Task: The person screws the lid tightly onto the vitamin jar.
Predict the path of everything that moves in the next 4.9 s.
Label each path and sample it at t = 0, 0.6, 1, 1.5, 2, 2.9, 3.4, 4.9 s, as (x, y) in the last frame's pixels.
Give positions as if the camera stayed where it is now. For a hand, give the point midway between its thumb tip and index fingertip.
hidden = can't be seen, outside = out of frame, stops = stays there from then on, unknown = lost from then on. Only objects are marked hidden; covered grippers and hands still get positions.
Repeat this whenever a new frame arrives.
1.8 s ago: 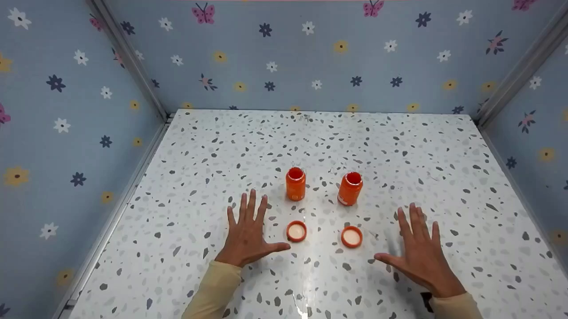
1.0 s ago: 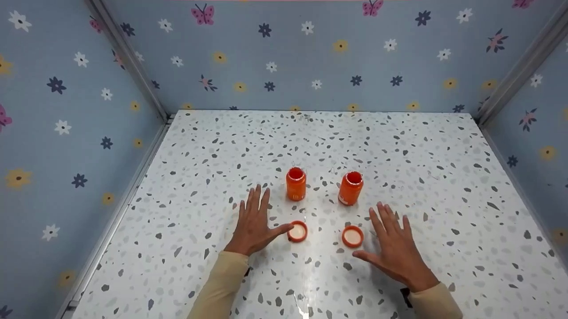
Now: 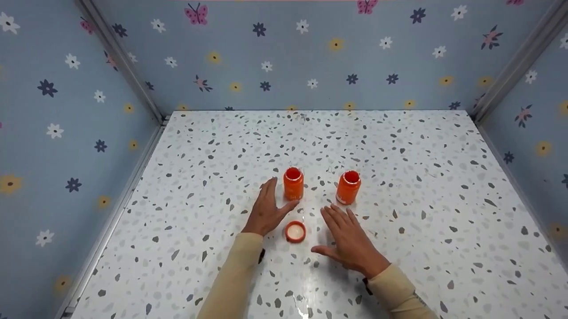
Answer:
orange vitamin jar: (294, 184) (294, 184) (294, 183) (293, 183) (294, 183) (295, 185) (296, 189) (298, 202)
orange jar lid: (295, 232) (295, 232) (295, 232) (294, 232) (293, 232) (293, 233) (297, 231) (315, 214)
left hand: (281, 185) (285, 180) (287, 176) (287, 176) (288, 176) (290, 179) (292, 184) (294, 198)
right hand: (310, 225) (294, 226) (289, 227) (288, 229) (287, 230) (287, 230) (288, 227) (306, 210)

